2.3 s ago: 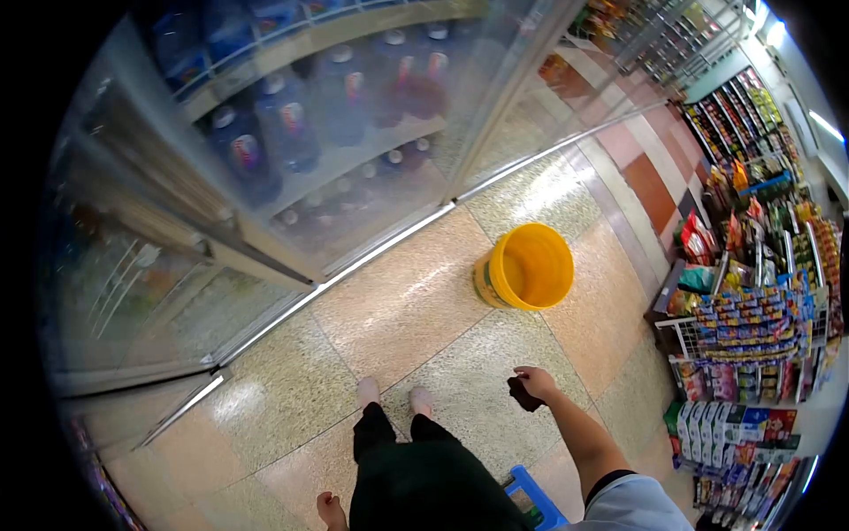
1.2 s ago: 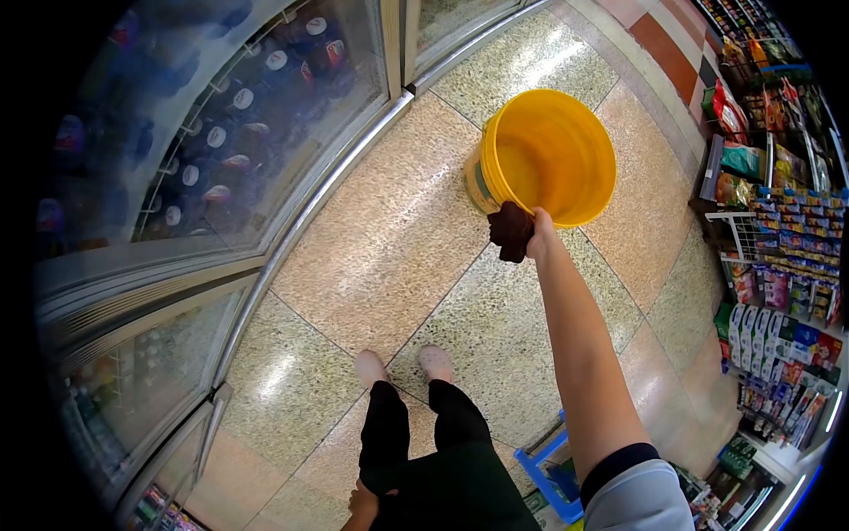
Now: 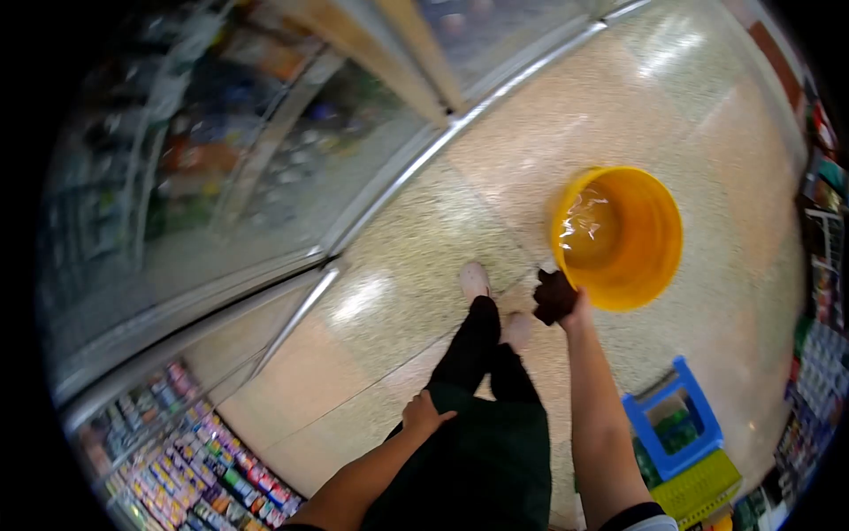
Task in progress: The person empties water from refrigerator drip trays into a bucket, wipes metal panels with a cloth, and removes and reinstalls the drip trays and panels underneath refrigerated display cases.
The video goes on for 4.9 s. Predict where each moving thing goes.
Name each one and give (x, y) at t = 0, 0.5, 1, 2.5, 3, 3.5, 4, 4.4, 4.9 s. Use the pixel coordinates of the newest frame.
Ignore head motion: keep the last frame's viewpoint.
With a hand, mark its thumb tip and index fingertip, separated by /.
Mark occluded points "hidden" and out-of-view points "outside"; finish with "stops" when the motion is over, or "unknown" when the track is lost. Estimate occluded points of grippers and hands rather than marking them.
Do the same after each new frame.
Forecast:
yellow plastic bucket: (617, 238) (525, 308) (459, 353) (413, 362) stops
dark brown cloth: (553, 297) (477, 346) (420, 380) (309, 344) (306, 330) (310, 338) (333, 352) (346, 360) (350, 359)
long metal panel: (296, 319) (296, 319) (296, 319) (296, 319) (283, 333) (288, 334) (308, 355) (311, 368) (302, 374)
left hand: (454, 414)/(423, 396) (362, 429)/(342, 417) (357, 454)/(340, 443) (289, 421)/(281, 414) (285, 378)/(289, 375) (268, 347)/(276, 344) (297, 376)/(303, 372) (305, 382)/(312, 382) (298, 378)/(302, 381)
right hand: (576, 282)/(560, 277) (496, 338)/(480, 326) (433, 376)/(421, 366) (308, 336)/(302, 325) (301, 319)/(297, 308) (305, 327)/(296, 316) (328, 346)/(326, 342) (340, 356)/(341, 353) (343, 354)/(344, 350)

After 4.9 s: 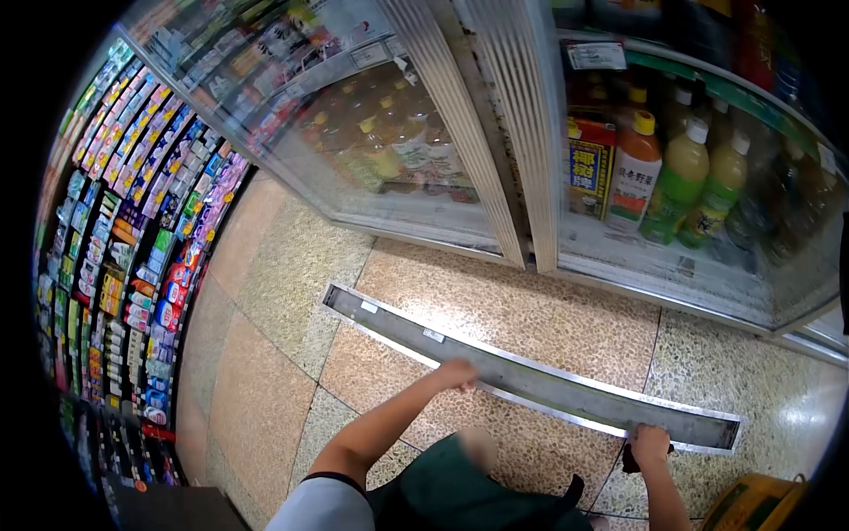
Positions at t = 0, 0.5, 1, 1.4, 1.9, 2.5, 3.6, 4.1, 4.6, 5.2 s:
dark brown cloth: (631, 457) (629, 456) (629, 456) (628, 455) (629, 456) (647, 469) stops
long metal panel: (517, 381) (533, 380) (542, 378) (556, 380) (554, 405) (679, 472) stops
blue plastic drip tray: hidden hidden hidden (560, 306) (568, 342) (573, 378) hidden hidden hidden hidden
left hand: (481, 369)/(475, 377) (541, 260)/(547, 260) (542, 254)/(544, 256) (543, 308)/(540, 307) (541, 385)/(533, 383) (521, 429)/(517, 428) outside/(592, 530) outside/(595, 530) outside outside

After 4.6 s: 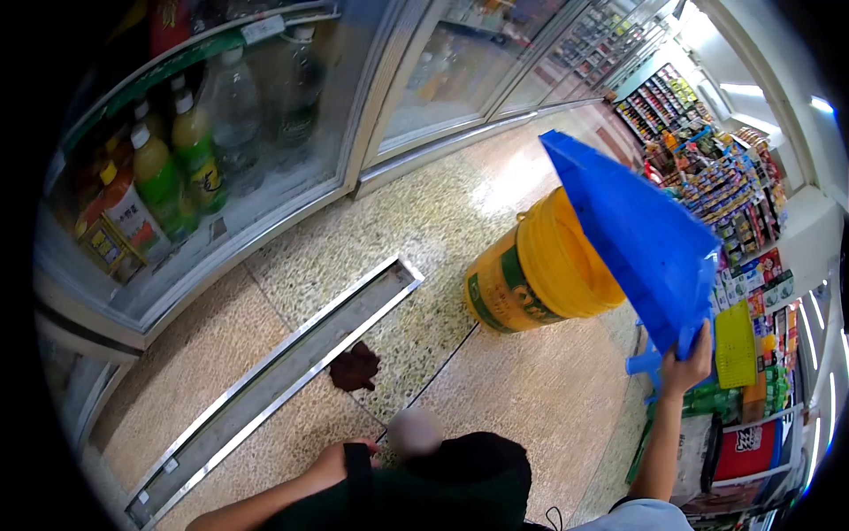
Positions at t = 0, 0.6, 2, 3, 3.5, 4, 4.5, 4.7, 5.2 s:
dark brown cloth: (354, 368) (354, 368) (344, 365) (353, 375) (360, 363) (301, 317) (286, 282) (282, 273) (293, 288)
long metal panel: (277, 378) (277, 378) (277, 378) (277, 378) (195, 435) (156, 403) (185, 315) (186, 318) (198, 320)
blue plastic drip tray: (637, 239) (681, 218) (166, 352) hidden hidden hidden hidden hidden hidden
left hand: (377, 466)/(373, 455) (377, 459)/(376, 448) (151, 359)/(162, 357) (152, 392)/(147, 391) (198, 468)/(197, 472) (151, 428)/(160, 428) (126, 400)/(131, 404) (121, 400)/(120, 402) (124, 403)/(132, 407)
right hand: (687, 336)/(706, 318) (713, 327)/(724, 316) (371, 383)/(367, 353) (354, 363)/(346, 352) (346, 336)/(346, 347) (288, 281)/(283, 304) (281, 251)/(285, 255) (280, 246)/(284, 247) (283, 250)/(292, 258)

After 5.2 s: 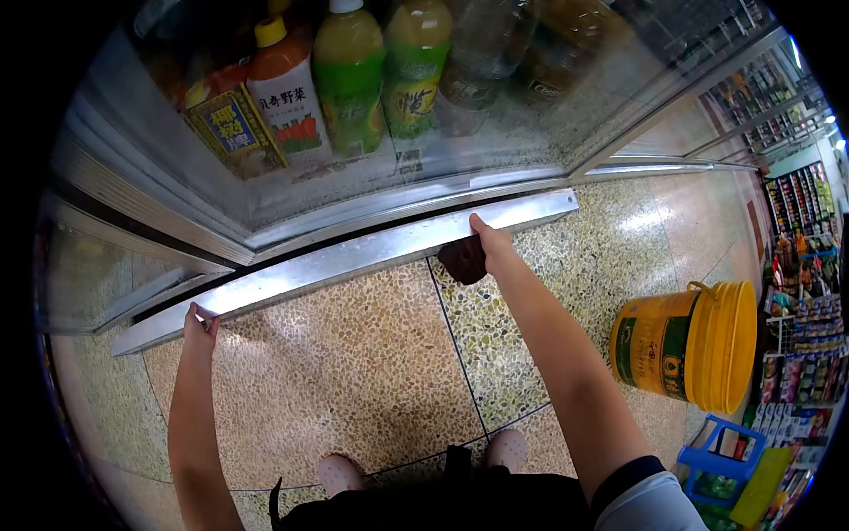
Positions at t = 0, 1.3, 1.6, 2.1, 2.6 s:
dark brown cloth: (463, 259) (449, 403) (425, 367) (585, 418) (719, 367)
long metal panel: (342, 263) (457, 266) stops
left hand: (190, 299)/(199, 305) (432, 419)/(421, 392) (430, 400)/(417, 355) (513, 444)/(502, 436) (529, 489)/(538, 462)
right hand: (470, 214)/(472, 224) (446, 373)/(444, 365) (540, 382)/(540, 359) (613, 427)/(622, 407) (742, 375)/(746, 363)

